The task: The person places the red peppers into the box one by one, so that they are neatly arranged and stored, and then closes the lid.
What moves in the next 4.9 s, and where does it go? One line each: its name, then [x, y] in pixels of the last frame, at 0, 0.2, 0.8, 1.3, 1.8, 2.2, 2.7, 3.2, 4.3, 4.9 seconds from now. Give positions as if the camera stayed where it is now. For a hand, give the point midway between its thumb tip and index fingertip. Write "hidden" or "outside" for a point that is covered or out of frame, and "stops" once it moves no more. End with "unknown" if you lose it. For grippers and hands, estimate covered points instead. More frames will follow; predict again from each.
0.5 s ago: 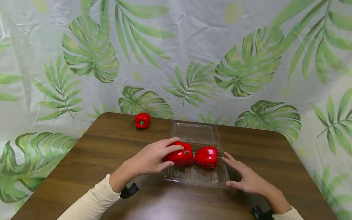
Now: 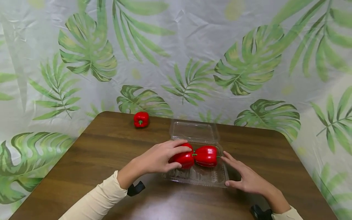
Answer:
red bell pepper: [182, 158] [186, 162] [195, 167] [203, 170] [207, 172] stops
left hand: [188, 158] [192, 162] [202, 165] [210, 168] [213, 170] [213, 169] [213, 172] [212, 172] [207, 163] [182, 137]

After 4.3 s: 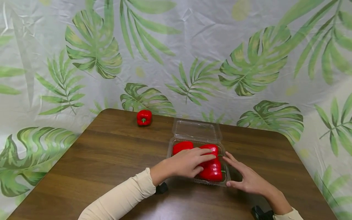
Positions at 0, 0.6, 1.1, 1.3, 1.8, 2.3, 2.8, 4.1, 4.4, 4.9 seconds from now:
red bell pepper: [144, 118] [144, 118] [144, 118] [146, 118] [145, 118] [143, 118] [141, 120] [141, 126] [140, 126] [147, 129]
left hand: [210, 162] [185, 136] [159, 118] [151, 115] [147, 116] [144, 118] [143, 118] [145, 123] [145, 123] [151, 126]

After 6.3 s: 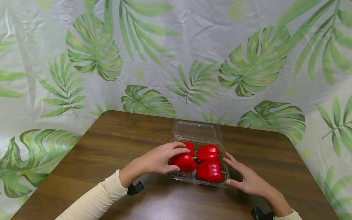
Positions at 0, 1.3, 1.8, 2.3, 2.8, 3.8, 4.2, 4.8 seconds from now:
red bell pepper: [181, 160] [184, 168] stops
clear plastic hinged box lid: [197, 131] [197, 131] [197, 131] [197, 131] [197, 131] [197, 130] [198, 128] [200, 121]
left hand: [187, 160] [189, 167] [184, 154] [177, 134] [173, 126] [177, 127] [177, 124] [178, 119]

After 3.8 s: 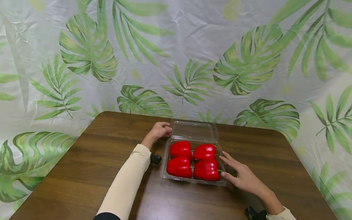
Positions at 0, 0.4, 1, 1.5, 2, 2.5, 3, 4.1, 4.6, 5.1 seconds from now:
clear plastic hinged box lid: [194, 130] [194, 128] [195, 120] [196, 120] [197, 120] [197, 119] [196, 117] [194, 116] [195, 124] [194, 132]
left hand: [174, 127] [174, 124] [174, 118] [175, 118] [175, 118] [174, 117] [174, 117] [168, 110] [165, 122] [163, 132]
right hand: [221, 164] [221, 164] [221, 164] [228, 150] [227, 124] [221, 119] [222, 118] [224, 128] [229, 134] [228, 138]

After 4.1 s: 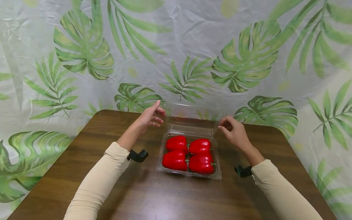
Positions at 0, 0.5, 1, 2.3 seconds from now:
clear plastic hinged box lid: [192, 114] [192, 123] [192, 130] [187, 149]
left hand: [166, 108] [163, 121] [161, 130] [161, 158]
right hand: [221, 126] [226, 132] [226, 136] [218, 162]

